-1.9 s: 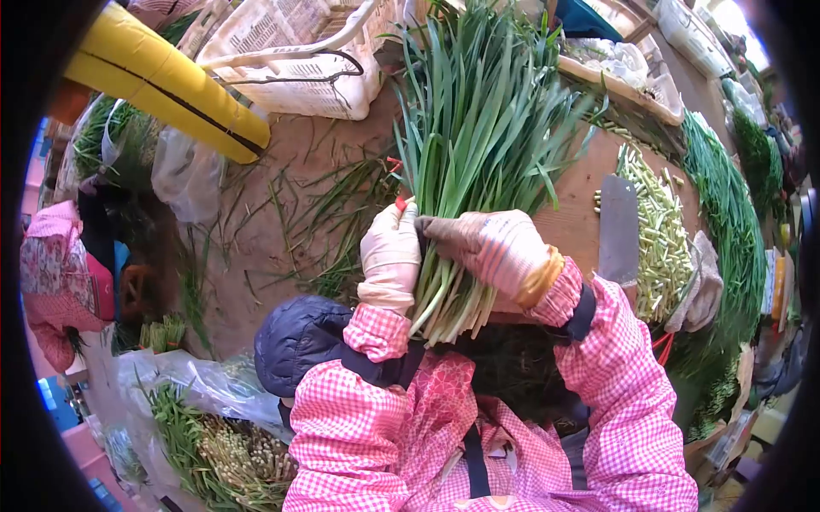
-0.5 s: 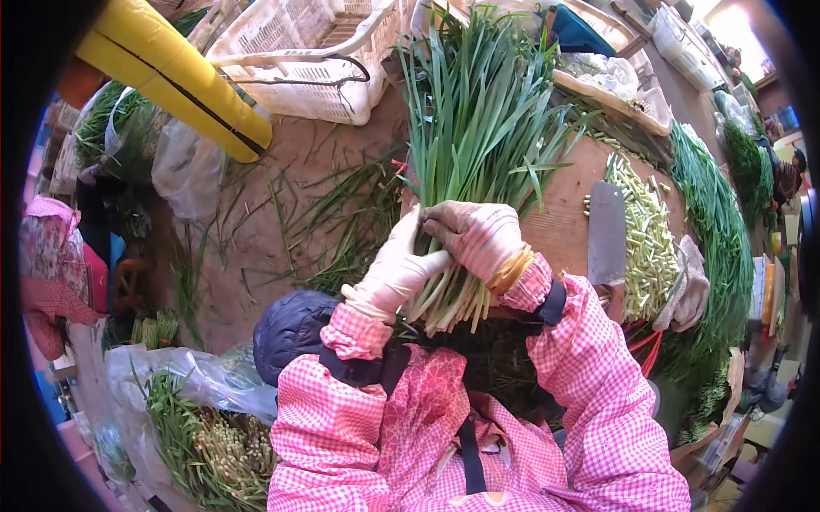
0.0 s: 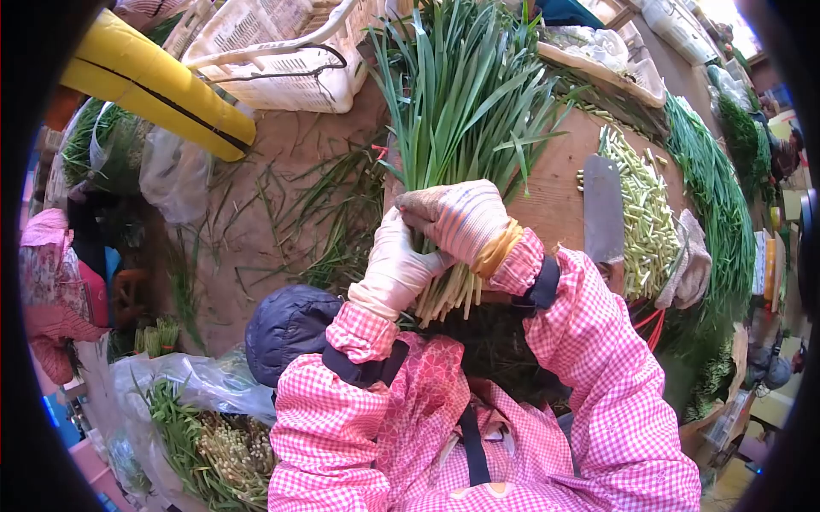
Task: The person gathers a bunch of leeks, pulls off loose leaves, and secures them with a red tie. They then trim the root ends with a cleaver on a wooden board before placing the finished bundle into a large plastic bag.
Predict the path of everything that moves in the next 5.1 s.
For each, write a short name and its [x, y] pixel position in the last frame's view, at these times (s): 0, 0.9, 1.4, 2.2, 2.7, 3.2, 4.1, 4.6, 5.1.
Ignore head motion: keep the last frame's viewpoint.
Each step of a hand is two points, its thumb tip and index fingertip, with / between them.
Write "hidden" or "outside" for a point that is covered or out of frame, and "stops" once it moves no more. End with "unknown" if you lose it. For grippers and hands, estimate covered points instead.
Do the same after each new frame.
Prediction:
bunch of green leeks: [452, 138] [569, 169] [555, 159] [564, 172] [581, 168] [590, 192] [577, 174] [582, 178] [565, 172]
red tie strip: hidden [504, 150] [478, 167] [496, 203] [506, 223] [487, 171] [499, 143] [475, 193] [490, 193]
left hand: [461, 253]/[428, 206] [482, 201]/[491, 160] [457, 244]/[446, 164] [473, 215]/[474, 155] [486, 249]/[488, 186] [487, 242]/[490, 183] [490, 245]/[483, 179] [494, 242]/[476, 191] [490, 244]/[482, 169]
right hand: [410, 219]/[407, 205] [507, 185]/[510, 172] [482, 178]/[481, 172] [487, 209]/[490, 195] [476, 145]/[463, 120] [508, 177]/[497, 162] [474, 170]/[465, 159] [483, 186]/[486, 182] [548, 238]/[547, 217]

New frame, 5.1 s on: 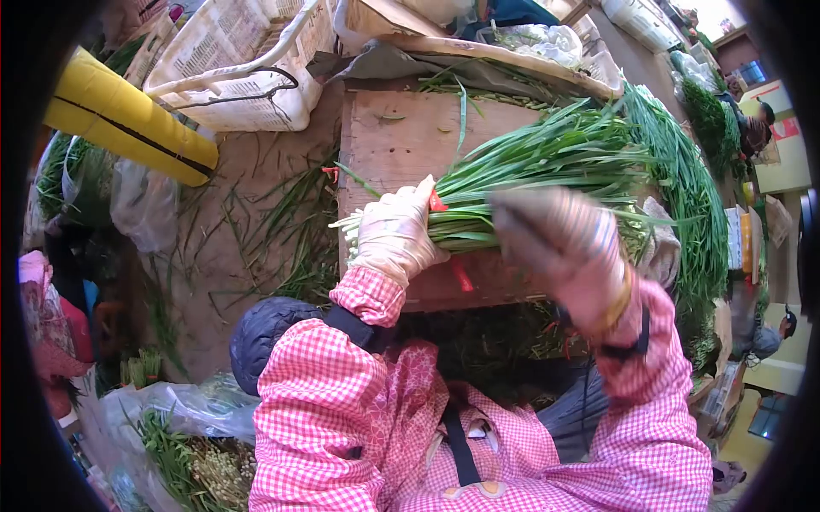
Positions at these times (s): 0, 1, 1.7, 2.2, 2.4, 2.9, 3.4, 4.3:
bunch of green leeks: [512, 177] [500, 138] [520, 156] [506, 155] [490, 160] [449, 153] [474, 143] [570, 444]
red tie strip: [438, 205] [420, 156] [440, 198] [448, 216] [444, 212] [440, 206] [436, 199] [483, 418]
left hand: [443, 254]/[429, 181] [440, 236]/[419, 182] [449, 242]/[433, 179] [451, 240]/[430, 181] [453, 238]/[432, 181] [450, 231]/[430, 182] [459, 236]/[401, 197] [418, 226]/[409, 218]
right hand: [488, 249]/[486, 228] [433, 208]/[439, 197] [444, 224]/[443, 204] [453, 244]/[450, 196] [461, 258]/[462, 209] [457, 230]/[457, 220] [446, 210]/[454, 204] [591, 456]/[585, 447]

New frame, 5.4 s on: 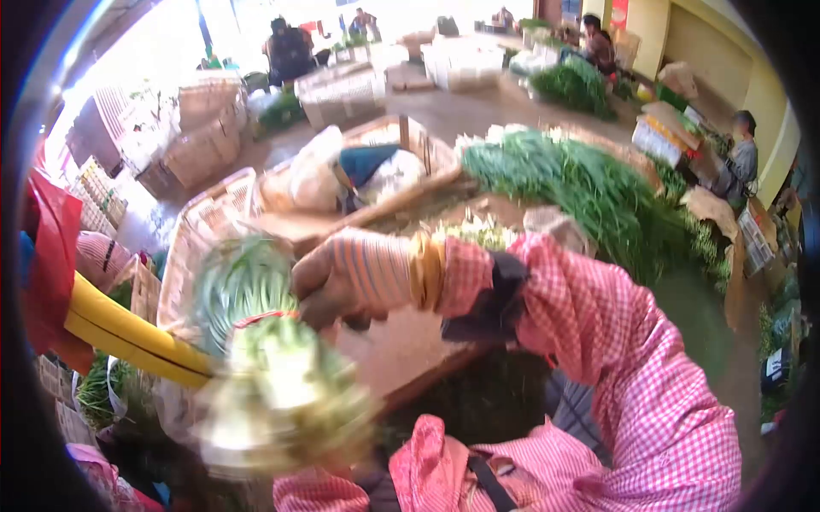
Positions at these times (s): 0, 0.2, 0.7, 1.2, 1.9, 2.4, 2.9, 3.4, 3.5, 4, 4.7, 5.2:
bunch of green leeks: [263, 320] [333, 354] [380, 329] [379, 327] [373, 331] [380, 330] [364, 336] [351, 353] [346, 356] [359, 343] stops
red tie strip: [266, 316] [373, 346] hidden hidden hidden [403, 324] hidden hidden hidden hidden hidden hidden
cleaver with wooden handle: [457, 294] [457, 294] [457, 294] [453, 282] [445, 299] [439, 309] [439, 313] [446, 315] [445, 306] [435, 303] [436, 306] [432, 286]
left hand: [386, 347]/[391, 351] [393, 389]/[393, 401] [439, 340]/[417, 288] [435, 336]/[417, 289] [437, 330]/[418, 304] [389, 274]/[369, 252] [440, 333]/[421, 297] [424, 318]/[418, 304] [422, 319]/[418, 305] [438, 323]/[419, 305] stops
right hand: [314, 326]/[324, 322] [373, 313]/[376, 308] [454, 278]/[456, 272] [484, 312]/[491, 304] [482, 343]/[485, 324] [472, 352]/[474, 337] [470, 351]/[474, 337] [470, 356]/[471, 345] [472, 352]/[467, 339] [461, 338]/[469, 334] [455, 324]/[456, 322] [459, 310]/[463, 308]

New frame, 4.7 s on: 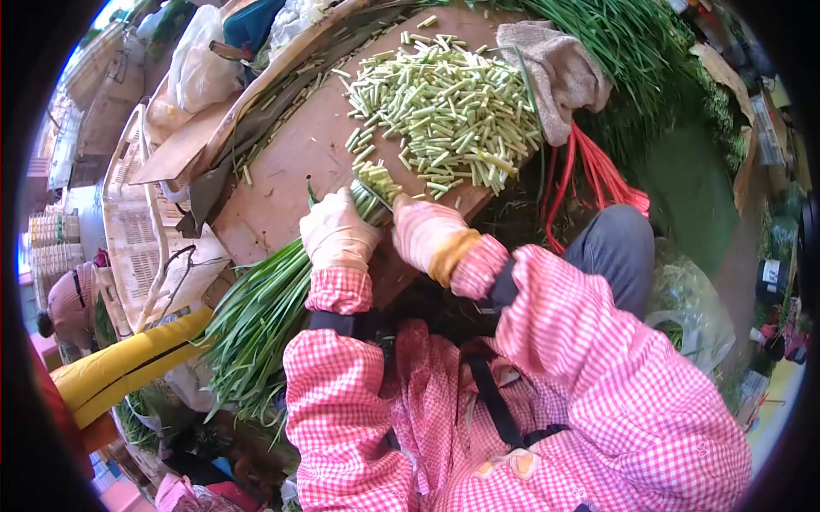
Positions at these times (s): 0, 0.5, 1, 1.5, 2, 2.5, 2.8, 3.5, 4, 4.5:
bunch of green leeks: [288, 282] [289, 279] [293, 281] [300, 281] [297, 290] [167, 345] [382, 230] outside outside outside
red tie strip: hidden hidden hidden hidden [318, 265] [89, 295] [211, 34] hidden outside hidden
cleaver with wooden handle: [377, 195] [365, 163] [403, 167] [390, 164] [375, 151] stops
left hand: [376, 227]/[349, 204] [378, 230]/[347, 200] [389, 249]/[343, 185] [381, 240]/[326, 178] [330, 301]/[277, 227] [96, 423]/[120, 253] [151, 136]/[298, 77] [474, 74]/[466, 67] [368, 271]/[371, 251] [358, 344]/[357, 315]
right hand: [407, 229]/[410, 219] [409, 201]/[417, 193] [440, 228]/[448, 212] [431, 210]/[441, 203] [407, 258]/[410, 237] [340, 427]/[285, 251] [475, 393]/[420, 262] outside outside [469, 14]/[462, 12]

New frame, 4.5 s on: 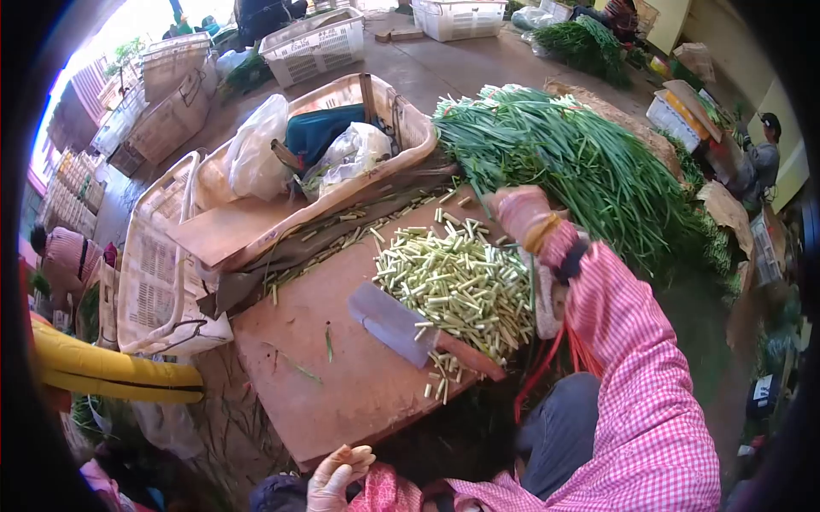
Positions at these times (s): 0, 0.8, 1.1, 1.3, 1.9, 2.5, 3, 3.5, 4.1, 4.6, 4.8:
right hand: [498, 211]/[492, 206] outside unknown

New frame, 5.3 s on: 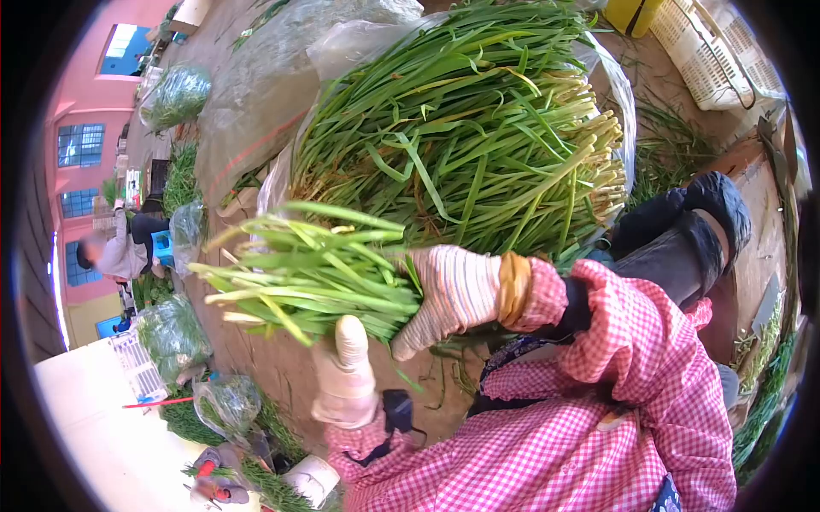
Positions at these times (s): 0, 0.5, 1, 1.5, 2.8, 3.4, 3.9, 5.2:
bunch of green leeks: [378, 288] [516, 126] [589, 162] [621, 147] hidden [790, 340] hidden hidden
left hand: [356, 315]/[340, 273] [486, 76]/[437, 18] [319, 163]/[331, 170] [402, 190]/[405, 187] [770, 367]/[753, 355] [802, 236]/[802, 248] unknown
right hand: [401, 356]/[363, 284] [413, 236]/[414, 206] [584, 127]/[543, 122] [533, 174]/[506, 151] unknown

